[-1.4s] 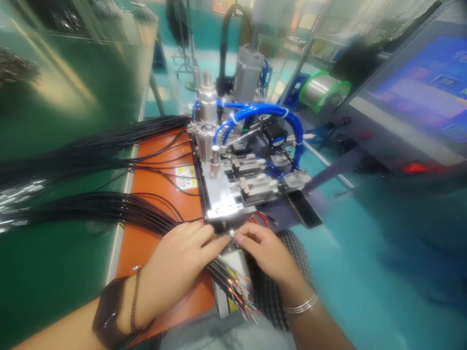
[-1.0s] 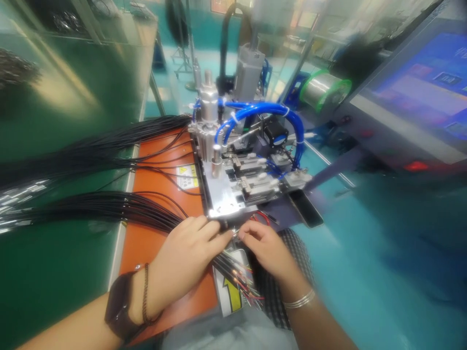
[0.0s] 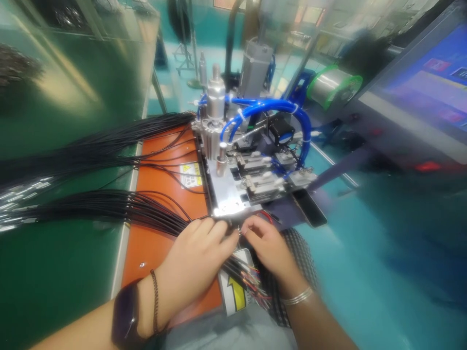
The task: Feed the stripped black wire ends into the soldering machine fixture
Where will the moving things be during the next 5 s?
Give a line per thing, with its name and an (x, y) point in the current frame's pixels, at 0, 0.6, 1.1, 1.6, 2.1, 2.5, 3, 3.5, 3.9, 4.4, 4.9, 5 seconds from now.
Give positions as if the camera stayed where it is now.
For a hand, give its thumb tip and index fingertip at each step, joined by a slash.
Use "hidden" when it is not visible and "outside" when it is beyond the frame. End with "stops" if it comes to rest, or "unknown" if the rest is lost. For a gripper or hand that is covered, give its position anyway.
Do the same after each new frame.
bundle of black cables with stripped ends: (153, 213) (150, 211) (151, 213) (147, 216) (146, 217) (145, 216) (142, 220) (142, 223) (143, 223) (150, 214) stops
left hand: (217, 245)/(238, 235) (205, 243)/(216, 238) (207, 252)/(218, 247) (200, 263)/(212, 253) (202, 262)/(213, 254) (203, 263)/(211, 258) (207, 259)/(227, 238) (210, 256)/(216, 262) (212, 260)/(218, 264) (213, 249)/(235, 234) (218, 246)/(235, 235) (219, 246)/(236, 235)
right hand: (245, 229)/(244, 234) (244, 228)/(238, 229) (241, 226)/(244, 233) (245, 230)/(241, 233) (237, 272)/(224, 265) (237, 268)/(223, 263) (247, 252)/(236, 250) (234, 274)/(221, 264) (241, 246)/(235, 253) (240, 231)/(241, 238) (245, 232)/(245, 239) (244, 231)/(245, 238)

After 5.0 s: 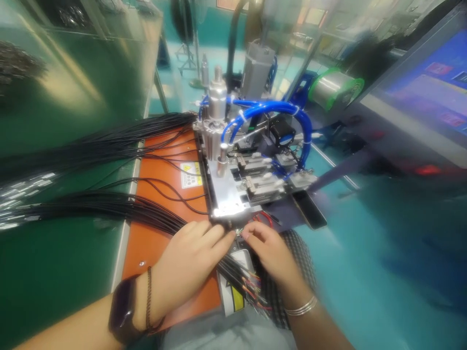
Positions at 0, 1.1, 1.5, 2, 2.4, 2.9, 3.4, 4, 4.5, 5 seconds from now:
bundle of black cables with stripped ends: (153, 214) (154, 215) (151, 217) (150, 217) (147, 223) (145, 222) (144, 214) (142, 224) (144, 226) (148, 219)
left hand: (218, 246)/(235, 235) (214, 247)/(237, 234) (213, 250)/(239, 233) (196, 253)/(212, 248) (200, 263)/(215, 242) (199, 259)/(212, 248) (198, 243)/(210, 228) (209, 263)/(218, 257) (212, 263)/(214, 270) (208, 254)/(234, 235)
right hand: (243, 232)/(244, 239) (243, 227)/(242, 232) (241, 228)/(241, 233) (245, 228)/(241, 234) (245, 232)/(239, 232) (244, 260)/(234, 248) (237, 248)/(234, 250) (235, 252)/(239, 261) (235, 251)/(235, 263) (240, 238)/(242, 248)

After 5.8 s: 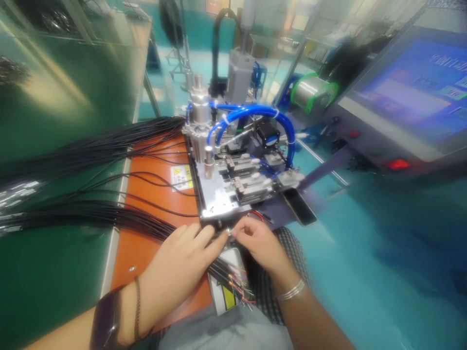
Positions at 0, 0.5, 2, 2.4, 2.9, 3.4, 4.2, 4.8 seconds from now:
bundle of black cables with stripped ends: (143, 223) (142, 226) (137, 217) (136, 223) (135, 231) stops
left hand: (202, 249)/(227, 235) (201, 250)/(228, 233) (193, 242)/(206, 230) (192, 251)/(201, 246) (200, 260)/(209, 253) (199, 262)/(218, 243) (199, 252)/(204, 258) (192, 259)/(201, 264)
right hand: (233, 232)/(235, 237) (232, 228)/(232, 233) (231, 256)/(218, 255) (222, 270)/(212, 258) (223, 254)/(218, 256) (223, 246)/(223, 245) (227, 245)/(224, 247) (229, 235)/(225, 247)

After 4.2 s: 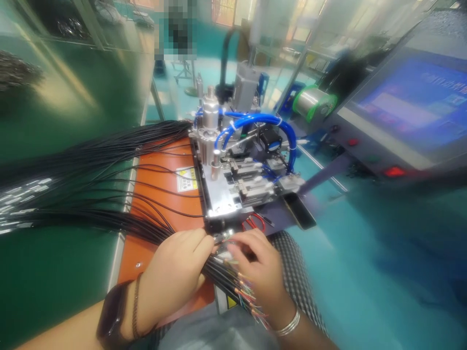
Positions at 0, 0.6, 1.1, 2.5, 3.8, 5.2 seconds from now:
left hand: (203, 250)/(208, 256) (197, 256)/(206, 261) (199, 258)/(207, 265) (206, 254)/(208, 265) (207, 250)/(222, 237) (210, 245)/(225, 235)
right hand: (230, 244)/(227, 246) (232, 234)/(228, 245) (224, 247)/(223, 249) (224, 247)/(225, 252) (234, 240)/(229, 243) (239, 237)/(238, 239)

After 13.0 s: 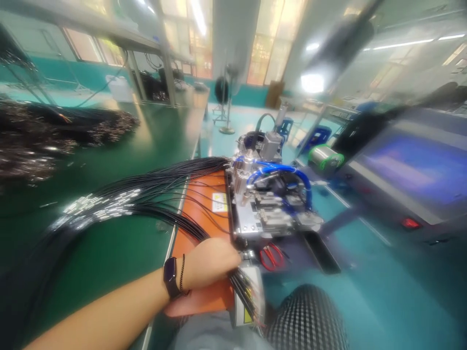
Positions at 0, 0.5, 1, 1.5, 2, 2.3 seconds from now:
bundle of black cables with stripped ends: (185, 223) (190, 224) (192, 224) (192, 220) (194, 228) (195, 229)
left hand: (236, 264)/(237, 266) (235, 258)/(238, 259) (230, 255)/(234, 256) (219, 244)/(229, 243) (237, 259)/(246, 251) (239, 260)/(245, 252)

